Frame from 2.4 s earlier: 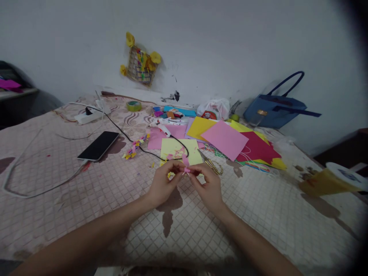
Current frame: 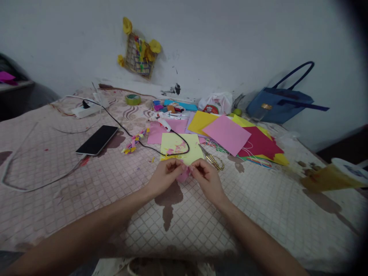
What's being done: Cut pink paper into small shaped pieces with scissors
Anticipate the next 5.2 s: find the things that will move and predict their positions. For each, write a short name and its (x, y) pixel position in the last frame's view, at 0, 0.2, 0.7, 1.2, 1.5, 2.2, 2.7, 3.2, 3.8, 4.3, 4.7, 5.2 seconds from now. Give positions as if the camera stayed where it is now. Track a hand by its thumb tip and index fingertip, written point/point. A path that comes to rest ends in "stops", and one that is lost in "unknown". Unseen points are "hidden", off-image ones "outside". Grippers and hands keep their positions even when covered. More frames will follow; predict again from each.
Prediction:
right hand: (192, 168)/(191, 172) (190, 170)/(190, 173) (191, 166)/(190, 172) (190, 167)/(190, 172) (195, 168)/(189, 164) (194, 169)/(188, 167) (190, 169)/(188, 169) (191, 169)/(187, 168) (191, 167)/(188, 168) (191, 167)/(188, 169) stops

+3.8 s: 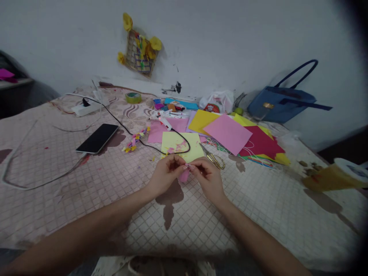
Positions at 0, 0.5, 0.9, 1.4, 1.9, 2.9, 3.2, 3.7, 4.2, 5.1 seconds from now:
small pink paper strip: (185, 174) (185, 174) (186, 175) (186, 174) (186, 174) (183, 175) (183, 174) (185, 172) (190, 168) (184, 176)

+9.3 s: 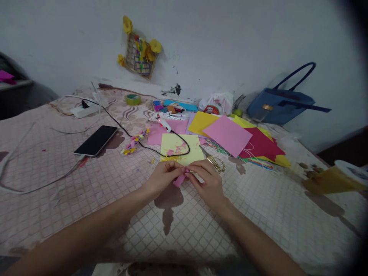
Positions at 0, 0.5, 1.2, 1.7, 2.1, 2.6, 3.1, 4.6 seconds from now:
small pink paper strip: (181, 179) (183, 178) (185, 172) (187, 172) (185, 172) (185, 172) (185, 172) (184, 176)
right hand: (189, 174)/(186, 170) (192, 171)/(187, 168) (193, 171)/(188, 171) (192, 170)/(189, 171) (196, 166)/(188, 168) (193, 169)/(191, 171) stops

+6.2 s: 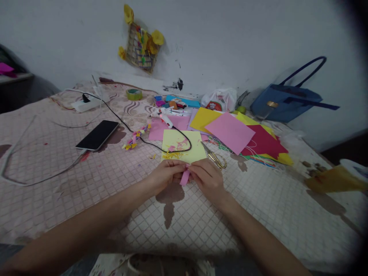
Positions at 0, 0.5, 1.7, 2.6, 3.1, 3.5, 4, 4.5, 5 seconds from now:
right hand: (193, 172)/(186, 170) (192, 171)/(185, 166) (193, 166)/(193, 168) (191, 166)/(193, 170) (192, 164)/(194, 169) (193, 167)/(189, 163) (193, 168)/(186, 165) (193, 167)/(188, 165) (193, 167)/(189, 166)

